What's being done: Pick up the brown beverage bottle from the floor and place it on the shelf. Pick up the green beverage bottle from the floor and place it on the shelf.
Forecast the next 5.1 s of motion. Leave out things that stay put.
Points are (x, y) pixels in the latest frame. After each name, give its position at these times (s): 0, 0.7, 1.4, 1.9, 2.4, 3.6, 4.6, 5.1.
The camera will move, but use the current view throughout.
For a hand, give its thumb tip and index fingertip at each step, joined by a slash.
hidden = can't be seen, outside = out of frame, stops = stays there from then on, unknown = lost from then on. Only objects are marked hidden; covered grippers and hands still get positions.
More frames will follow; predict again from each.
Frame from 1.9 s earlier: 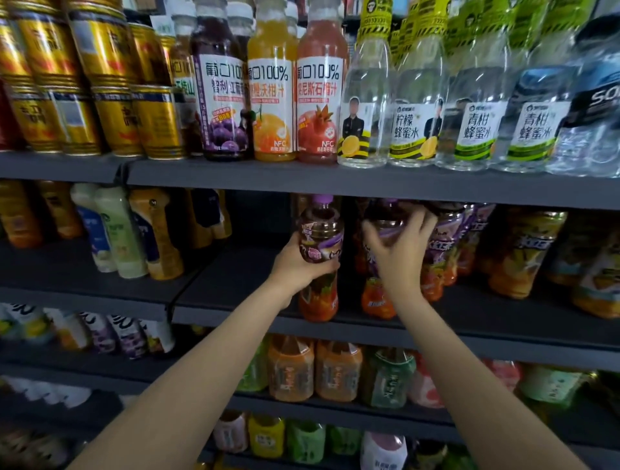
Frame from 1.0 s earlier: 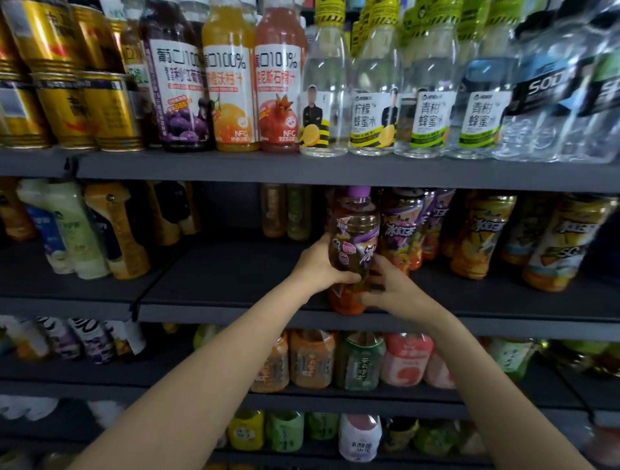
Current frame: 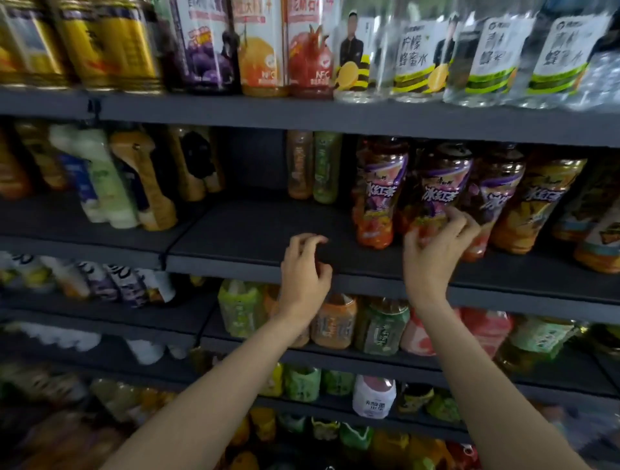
green drink bottle with white cap: hidden outside outside outside outside outside (216, 208) (247, 196)
green drink bottle with white cap: hidden outside outside outside outside outside (303, 207) (307, 192)
left hand: (323, 261)/(326, 239) outside outside outside outside outside (207, 228)/(202, 190) (249, 206)/(233, 184)
right hand: (417, 229)/(445, 209) outside outside outside outside outside (286, 219)/(322, 201) (294, 200)/(326, 185)

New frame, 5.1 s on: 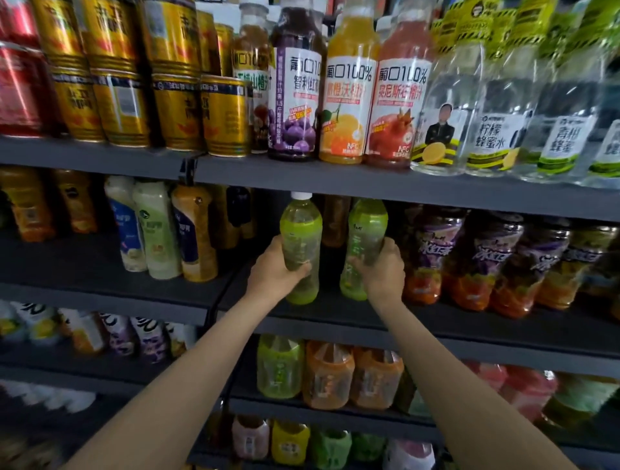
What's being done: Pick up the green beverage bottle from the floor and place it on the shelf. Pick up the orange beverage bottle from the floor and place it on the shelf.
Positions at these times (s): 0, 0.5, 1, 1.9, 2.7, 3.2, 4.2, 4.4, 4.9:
green drink bottle with white cap: (301, 250) (311, 249) (372, 246) hidden hidden hidden hidden hidden hidden
green drink bottle with white cap: (363, 248) (366, 234) hidden hidden hidden hidden hidden hidden hidden
left hand: (311, 262)/(291, 239) (321, 261)/(301, 235) (374, 263)/(355, 235) outside outside outside outside outside outside
right hand: (349, 256)/(378, 241) (367, 271)/(382, 258) (368, 270)/(381, 262) outside outside outside outside outside outside

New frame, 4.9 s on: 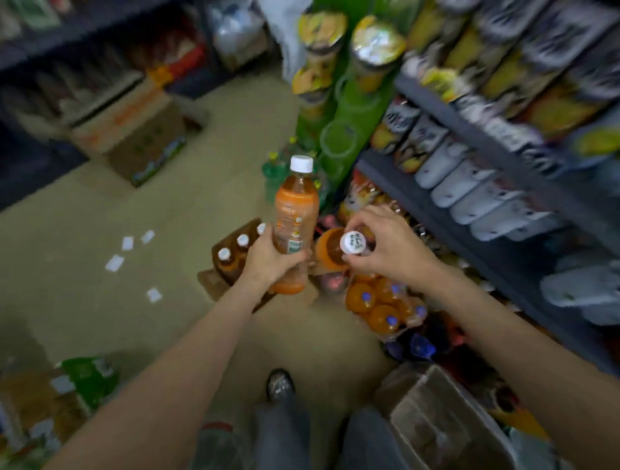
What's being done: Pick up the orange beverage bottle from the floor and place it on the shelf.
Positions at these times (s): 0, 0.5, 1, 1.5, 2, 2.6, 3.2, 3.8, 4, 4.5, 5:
orange drink bottle with white cap: (294, 227) outside hidden hidden hidden hidden hidden outside outside outside outside
orange drink bottle with white cap: (336, 249) outside hidden hidden hidden outside hidden outside stops
left hand: (310, 254)/(289, 230) outside unknown

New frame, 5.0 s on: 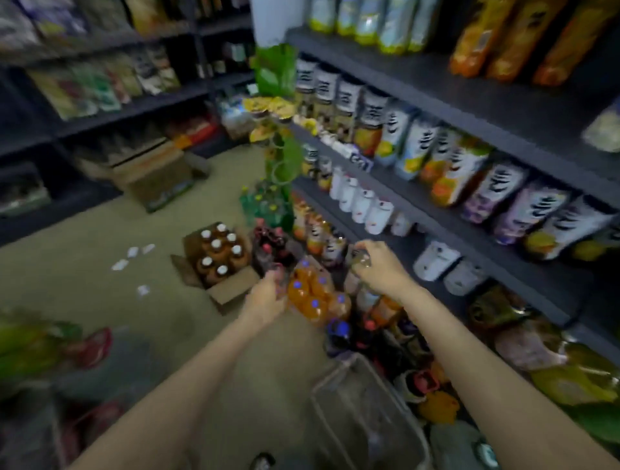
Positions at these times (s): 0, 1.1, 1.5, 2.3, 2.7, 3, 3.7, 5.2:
orange drink bottle with white cap: (207, 268) (207, 268) (200, 265) (173, 269) (182, 235) (224, 200) (516, 241) outside
orange drink bottle with white cap: hidden (197, 253) (197, 253) (200, 267) (203, 231) (239, 189) outside outside
left hand: (285, 295)/(281, 283) (170, 259)/(174, 251) (194, 274)/(190, 262) (180, 266)/(174, 267) (191, 235)/(185, 230) (230, 199)/(231, 194) (554, 261)/(537, 221) outside
right hand: (354, 264)/(355, 247) (214, 263)/(215, 258) (198, 266)/(200, 260) (204, 282)/(216, 276) (205, 228)/(215, 220) (247, 196)/(255, 186) outside outside

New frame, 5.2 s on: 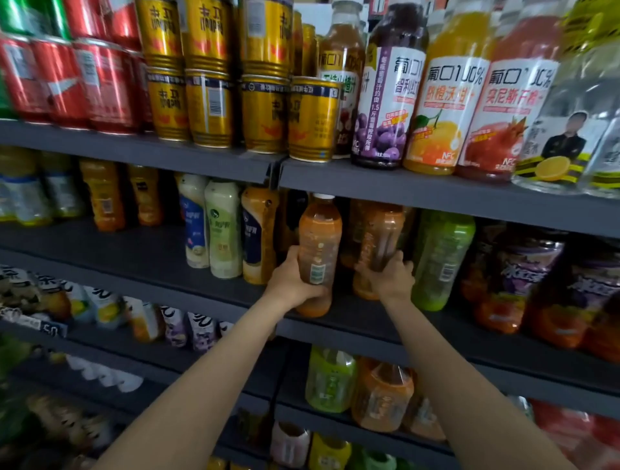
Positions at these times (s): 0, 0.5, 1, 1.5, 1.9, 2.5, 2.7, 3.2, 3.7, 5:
orange drink bottle with white cap: (318, 255) (322, 253) (365, 249) (369, 243) hidden hidden hidden hidden hidden hidden
orange drink bottle with white cap: (378, 248) (365, 237) (359, 235) (353, 234) stops
left hand: (329, 287)/(310, 250) (333, 280)/(316, 246) (371, 274)/(354, 247) (265, 296)/(271, 277) outside outside outside outside outside outside
right hand: (356, 263)/(395, 253) (368, 269)/(377, 250) (366, 285)/(382, 263) (352, 285)/(376, 267) (94, 343)/(122, 316) outside outside outside outside outside

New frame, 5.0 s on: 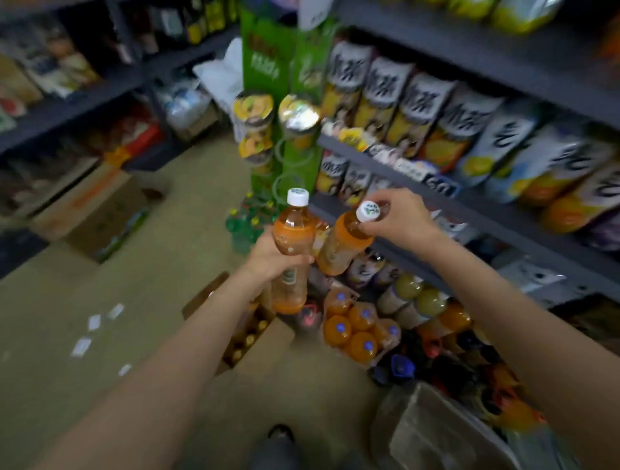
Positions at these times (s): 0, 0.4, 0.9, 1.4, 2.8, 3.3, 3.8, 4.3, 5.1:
orange drink bottle with white cap: (292, 253) outside outside outside outside outside hidden hidden hidden
orange drink bottle with white cap: (347, 239) outside hidden hidden outside outside hidden hidden hidden
left hand: (312, 263)/(299, 240) outside outside outside outside outside outside (210, 402)/(200, 389) (215, 338)/(210, 332)
right hand: (359, 223)/(362, 212) outside unknown

